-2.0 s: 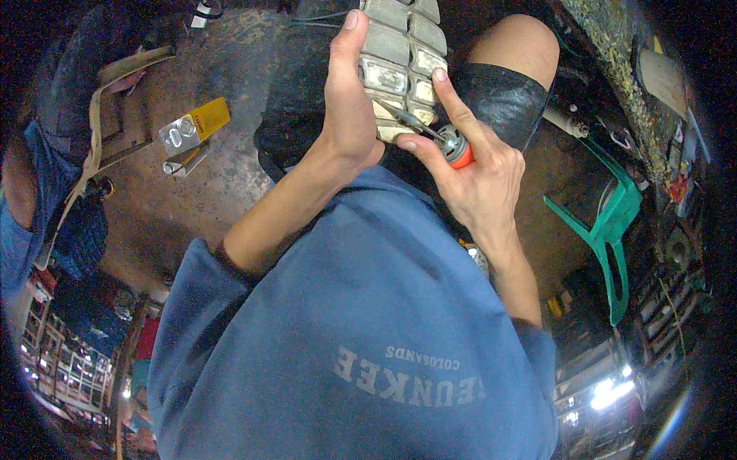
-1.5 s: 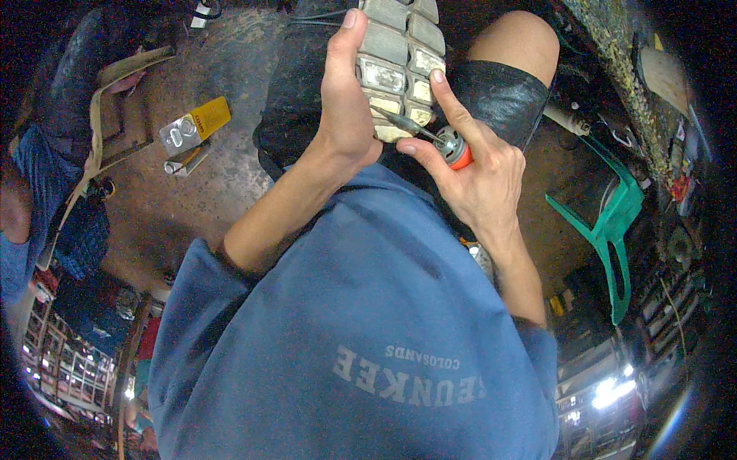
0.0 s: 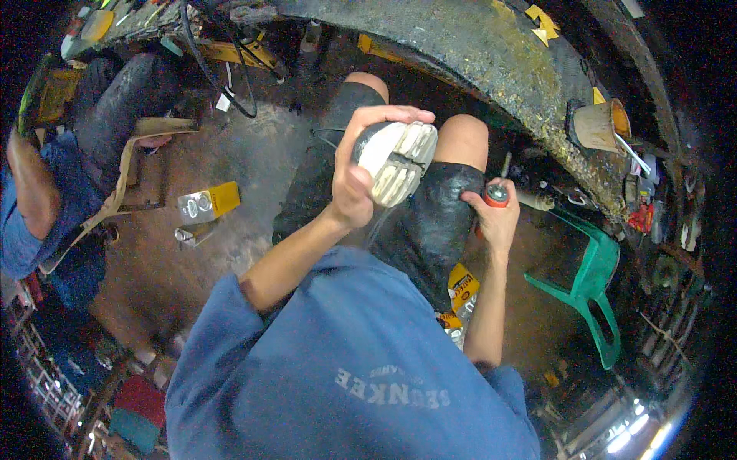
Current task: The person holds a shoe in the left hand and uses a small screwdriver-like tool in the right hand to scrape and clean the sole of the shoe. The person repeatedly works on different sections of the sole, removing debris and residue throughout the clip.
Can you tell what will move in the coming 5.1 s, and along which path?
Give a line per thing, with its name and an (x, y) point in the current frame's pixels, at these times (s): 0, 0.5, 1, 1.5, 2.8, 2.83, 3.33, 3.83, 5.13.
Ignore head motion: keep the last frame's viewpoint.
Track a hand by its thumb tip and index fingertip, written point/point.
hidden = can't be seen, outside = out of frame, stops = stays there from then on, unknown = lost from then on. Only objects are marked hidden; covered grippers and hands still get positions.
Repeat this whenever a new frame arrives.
dark sneaker with white treaded sole: (394, 161) (429, 152) (432, 178) (434, 183) (426, 150) (425, 150) (429, 159) (444, 163) (390, 157)
orange rotary tool with metal bit: (496, 193) (529, 210) (519, 207) (519, 210) (446, 243) (444, 243) (449, 242) (482, 229) (445, 199)
left hand: (359, 174)/(408, 112) (436, 67)/(482, 135) (479, 112)/(484, 176) (481, 123)/(484, 177) (390, 121)/(447, 94) (391, 125)/(447, 95) (411, 148)/(453, 116) (432, 158)/(464, 129) (394, 144)/(408, 137)
right hand: (464, 192)/(490, 189) (475, 215)/(512, 143) (477, 200)/(508, 138) (477, 205)/(503, 144) (394, 251)/(416, 179) (393, 250)/(414, 179) (401, 246)/(419, 186) (441, 221)/(469, 170) (414, 188)/(448, 197)

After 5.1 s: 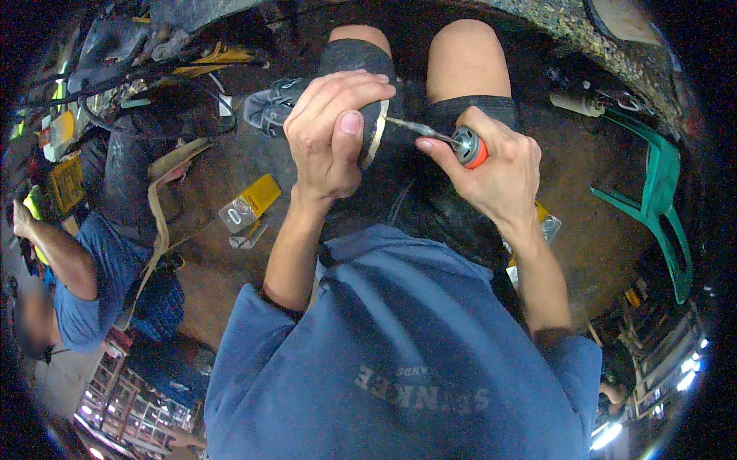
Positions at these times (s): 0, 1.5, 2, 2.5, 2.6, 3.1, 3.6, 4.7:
dark sneaker with white treaded sole: (366, 124) (376, 122) (381, 114) (387, 97) (386, 98) (372, 91) (377, 90) (383, 89)
orange rotary tool with metal bit: (464, 145) (465, 143) (471, 136) (466, 129) (466, 130) (470, 130) (464, 132) (464, 127)
left hand: (357, 112)/(385, 89) (360, 103)/(390, 80) (363, 97)/(385, 69) (377, 95)/(381, 59) (377, 94)/(381, 57) (356, 82)/(368, 53) (361, 80)/(370, 51) (374, 81)/(377, 52)
right hand: (420, 143)/(468, 141) (421, 143)/(464, 139) (423, 136)/(467, 137) (417, 131)/(463, 138) stops

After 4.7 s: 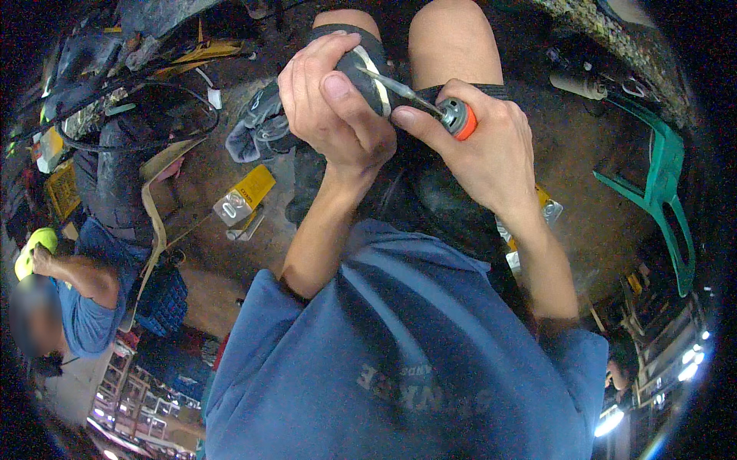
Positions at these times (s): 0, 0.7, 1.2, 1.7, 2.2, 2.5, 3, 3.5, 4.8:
dark sneaker with white treaded sole: (359, 80) (312, 84) (342, 111) (349, 113) (310, 81) (315, 71) (326, 91) (315, 96) (320, 103)
orange rotary tool with metal bit: (454, 116) (472, 123) (453, 123) (454, 124) (494, 129) (456, 180) (444, 187) (437, 180) (432, 182)
left hand: (346, 74)/(352, 40) (280, 33)/(341, 57) (332, 46)/(373, 85) (349, 53)/(381, 91) (254, 58)/(327, 13) (280, 101)/outside (305, 138)/(313, 23) (308, 145)/(302, 27) (300, 163)/(298, 33)
right hand: (400, 118)/(446, 123) (417, 127)/(434, 69) (405, 127)/(413, 73) (401, 130)/(414, 79) (425, 136)/(446, 55) (390, 201)/(388, 106) (379, 189)/(393, 106) (371, 188)/(385, 105) (371, 192)/(384, 102)

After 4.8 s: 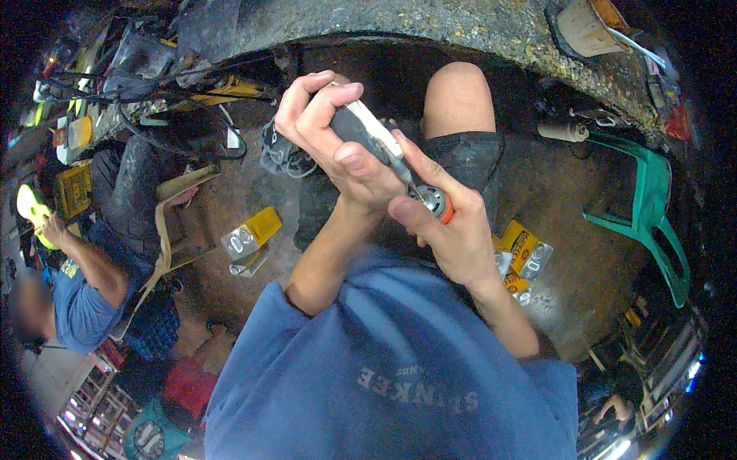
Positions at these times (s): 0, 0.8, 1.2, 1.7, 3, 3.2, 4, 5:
dark sneaker with white treaded sole: (359, 129) (377, 139) (390, 148) (395, 147) (348, 137) (356, 141) (366, 147) (378, 172)
orange rotary tool with metal bit: (431, 201) (450, 207) (458, 207) (453, 210) (427, 165) (430, 164) (435, 177) (507, 192)
left hand: (348, 159)/(345, 82) (367, 171)/(389, 97) (381, 202)/(405, 111) (425, 172)/(409, 113) (221, 118)/(373, 78) (240, 114)/(392, 89) (258, 97)/(402, 91) (347, 29)/(440, 111)
right hand: (384, 207)/(395, 141) (403, 223)/(410, 160) (410, 216)/(414, 162) (407, 213)/(415, 166) (364, 165)/(408, 80) (367, 168)/(414, 89) (374, 195)/(427, 102) (447, 195)/(472, 124)

